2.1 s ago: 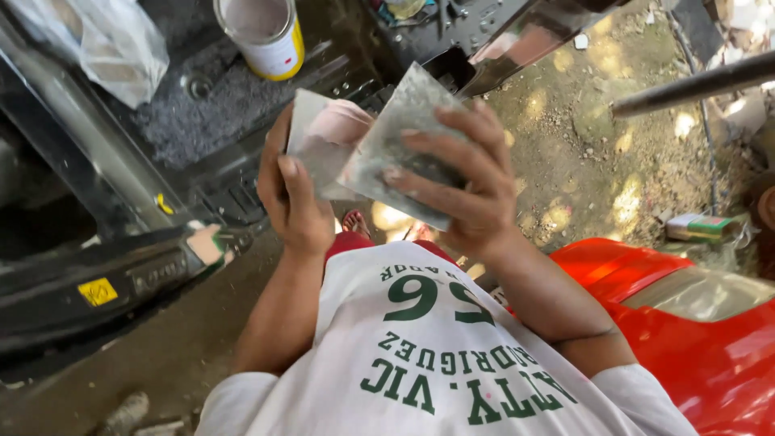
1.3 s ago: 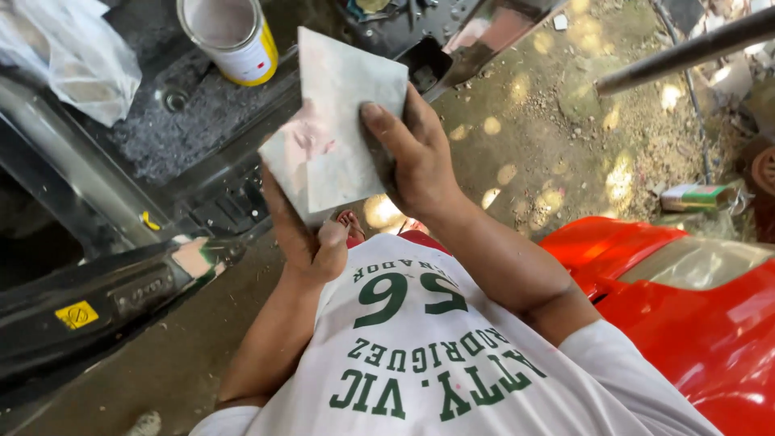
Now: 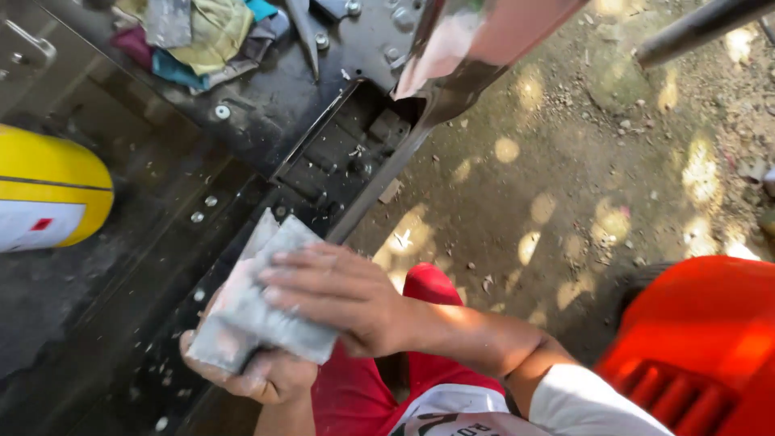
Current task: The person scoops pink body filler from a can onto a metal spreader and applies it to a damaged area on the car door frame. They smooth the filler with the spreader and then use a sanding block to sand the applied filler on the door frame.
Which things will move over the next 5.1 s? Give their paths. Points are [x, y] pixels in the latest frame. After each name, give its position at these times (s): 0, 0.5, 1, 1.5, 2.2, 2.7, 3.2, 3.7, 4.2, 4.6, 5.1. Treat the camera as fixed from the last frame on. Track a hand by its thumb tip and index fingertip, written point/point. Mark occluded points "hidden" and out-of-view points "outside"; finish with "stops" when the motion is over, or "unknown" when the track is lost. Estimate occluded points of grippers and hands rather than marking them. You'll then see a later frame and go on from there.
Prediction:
metal spreader with pink filler blob: [220, 337] [265, 323] [356, 314] [340, 316] [340, 320] [296, 287] [295, 272] [295, 285] [352, 270] [330, 234] [387, 213]
larger metal spreader: [281, 291] [336, 328] [381, 264] [406, 359] [375, 246] [214, 255] [214, 237] [216, 325] [267, 290] [224, 269] [294, 215]
small gray sanding block: [170, 22] [170, 22] [170, 22] [170, 22] [170, 22] [255, 169] [315, 272] [359, 349] [408, 334] [415, 305] [453, 209]
left hand: [256, 364]/[199, 346] [261, 330]/[258, 317] [374, 348]/[346, 297] [328, 327]/[339, 290] [304, 317]/[313, 301] [260, 288]/[268, 282] [251, 286]/[249, 280] [270, 333]/[271, 296] [318, 312]/[318, 284] [303, 280]/[318, 268] [361, 225]/[352, 205]
right hand: [315, 319]/[276, 296] [397, 326]/[336, 330] [395, 256]/[386, 238] [438, 380]/[402, 366] [375, 246]/[375, 230] unknown

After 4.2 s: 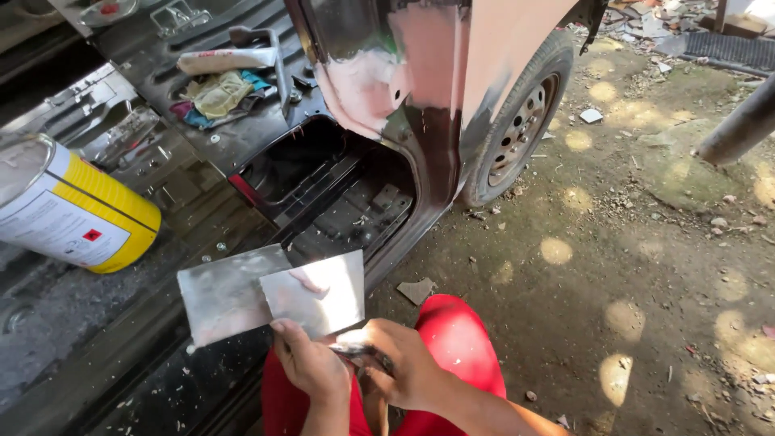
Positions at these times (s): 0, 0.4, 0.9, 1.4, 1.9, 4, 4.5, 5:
metal spreader with pink filler blob: [317, 294] [285, 238] [315, 197] [339, 181] [305, 191] [271, 186] stops
larger metal spreader: [230, 294] [184, 241] [233, 186] [284, 174] [238, 188] [212, 179] stops
small gray sanding block: [354, 350] [377, 336] [414, 234] [368, 205] [435, 143] hidden hidden hidden
left hand: [272, 324]/[286, 310] [253, 272]/[273, 270] [291, 204]/[284, 187] [321, 194]/[320, 177] [289, 214]/[278, 195] [242, 203]/[273, 177] [244, 203]/[269, 173] [239, 207]/[267, 173]
right hand: [359, 360]/[348, 343] [376, 335]/[373, 325] [402, 238]/[394, 229] [368, 194]/[344, 193] [413, 146]/[405, 139] unknown

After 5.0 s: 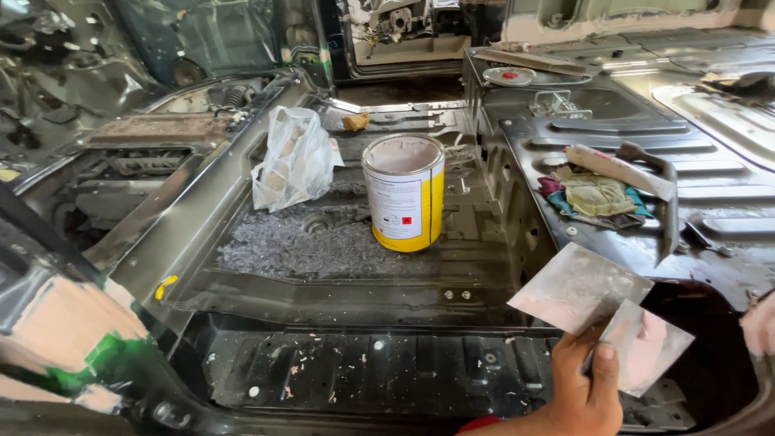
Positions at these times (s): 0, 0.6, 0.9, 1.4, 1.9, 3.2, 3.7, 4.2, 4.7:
metal spreader with pink filler blob: [642, 346] [620, 355] [612, 355] [613, 359] [617, 361] [614, 362] [617, 363] [616, 361] [619, 367]
larger metal spreader: [579, 289] [541, 299] [535, 300] [534, 301] [535, 304] [531, 306] [536, 305] [533, 303] [537, 308]
left hand: [606, 343]/[640, 324] [581, 360]/[576, 321] [573, 359]/[571, 324] [574, 365]/[569, 329] [577, 369]/[575, 339] [574, 369]/[570, 333] [577, 368]/[577, 335] [575, 366]/[572, 331] [578, 374]/[579, 346]
right hand: [739, 270]/[696, 274] outside outside outside outside outside outside outside outside

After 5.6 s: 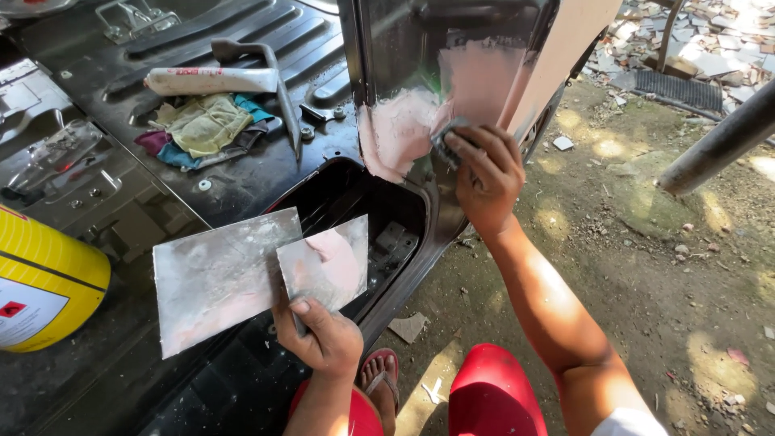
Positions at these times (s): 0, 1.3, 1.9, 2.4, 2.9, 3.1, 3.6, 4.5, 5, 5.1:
metal spreader with pink filler blob: [325, 264] [336, 262] [359, 303] [369, 298] [350, 303] [353, 297] [346, 293] [414, 318] stops
larger metal spreader: [223, 280] [238, 273] [311, 218] [321, 214] [282, 222] [292, 219] [283, 220] [384, 254] stops
small gray sanding block: [448, 138] [442, 151] [442, 341] [455, 323] [453, 297] [466, 247] [469, 233] [445, 237] stops
left hand: [303, 301]/[291, 278] [310, 297]/[293, 261] [304, 286]/[330, 272] [328, 298]/[323, 282] [286, 287]/[304, 267] [296, 280]/[320, 271] [289, 281]/[304, 270] [395, 308]/[414, 285] stops
right hand: [461, 145]/[452, 136] [449, 157]/[437, 156] [483, 353]/[440, 348] [491, 342]/[458, 332] [452, 306]/[444, 302] [468, 265]/[463, 254] [467, 240]/[462, 235] [436, 261]/[434, 245] [434, 252]/[427, 247] [432, 262]/[430, 248]

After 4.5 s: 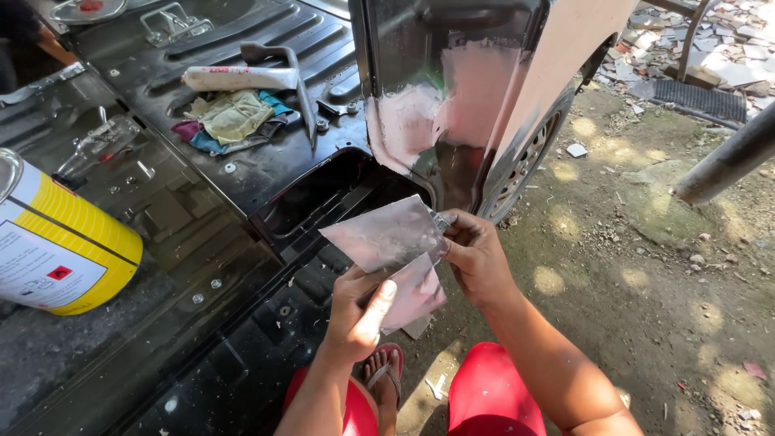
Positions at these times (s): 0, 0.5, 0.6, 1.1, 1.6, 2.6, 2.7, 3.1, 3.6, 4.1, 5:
metal spreader with pink filler blob: [409, 293] [407, 291] [410, 291] [405, 289] [409, 289] [390, 283] [391, 281] [388, 278] [390, 278] [392, 277] [375, 272]
larger metal spreader: [384, 234] [380, 226] [383, 229] [373, 222] [379, 221] [344, 212] [345, 211] [341, 210] [343, 209] [346, 207] [318, 199]
small gray sanding block: [442, 223] [439, 222] [439, 223] [432, 221] [436, 223] [485, 153] [491, 135] [468, 101] [462, 101] [458, 103] [423, 129]
left hand: [391, 282]/[411, 264] [387, 279]/[409, 260] [389, 278]/[410, 259] [379, 276]/[405, 265] [384, 276]/[410, 263] [357, 260]/[379, 249] [359, 261]/[379, 249] [358, 259]/[381, 248] [362, 259]/[381, 249] [362, 260]/[378, 247] [332, 257]/[341, 256]
right hand: [432, 245]/[433, 230] [432, 236]/[426, 232] [429, 244]/[428, 233] [432, 231]/[420, 239] [429, 244]/[419, 241] [486, 163]/[486, 155] [489, 140]/[493, 134] [472, 111]/[472, 98] [464, 110]/[464, 102] [465, 109]/[463, 105] [424, 141]/[429, 156]

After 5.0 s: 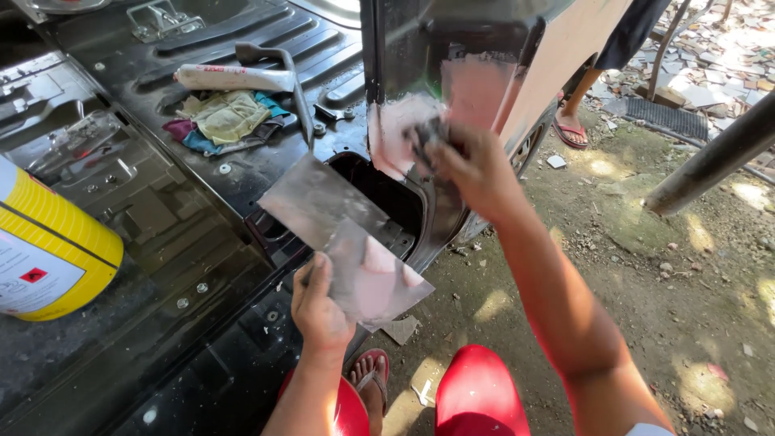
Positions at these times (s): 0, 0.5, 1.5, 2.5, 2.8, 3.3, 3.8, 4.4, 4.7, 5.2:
metal spreader with pink filler blob: [373, 277] [365, 285] [394, 289] [384, 279] stops
larger metal spreader: [317, 203] [310, 207] [351, 221] [334, 213] [326, 213] stops
small gray sanding block: [426, 138] [427, 283] [441, 230] [398, 213] stops
left hand: [330, 263]/[338, 262] [306, 264]/[328, 260] [360, 278]/[379, 252] [346, 268]/[368, 260] [342, 268]/[363, 258] [339, 270]/[351, 249] [337, 280]/[332, 257] [340, 270]/[351, 246] [338, 270]/[350, 247] [334, 267]/[354, 258]
right hand: [427, 150]/[431, 164] [429, 296]/[411, 289] [438, 239]/[435, 229] [415, 172]/[443, 134] [409, 200]/[429, 169] [418, 199]/[445, 163] [426, 183]/[441, 145] [447, 191]/[432, 157] [477, 185]/[463, 146] [471, 154]/[469, 117]

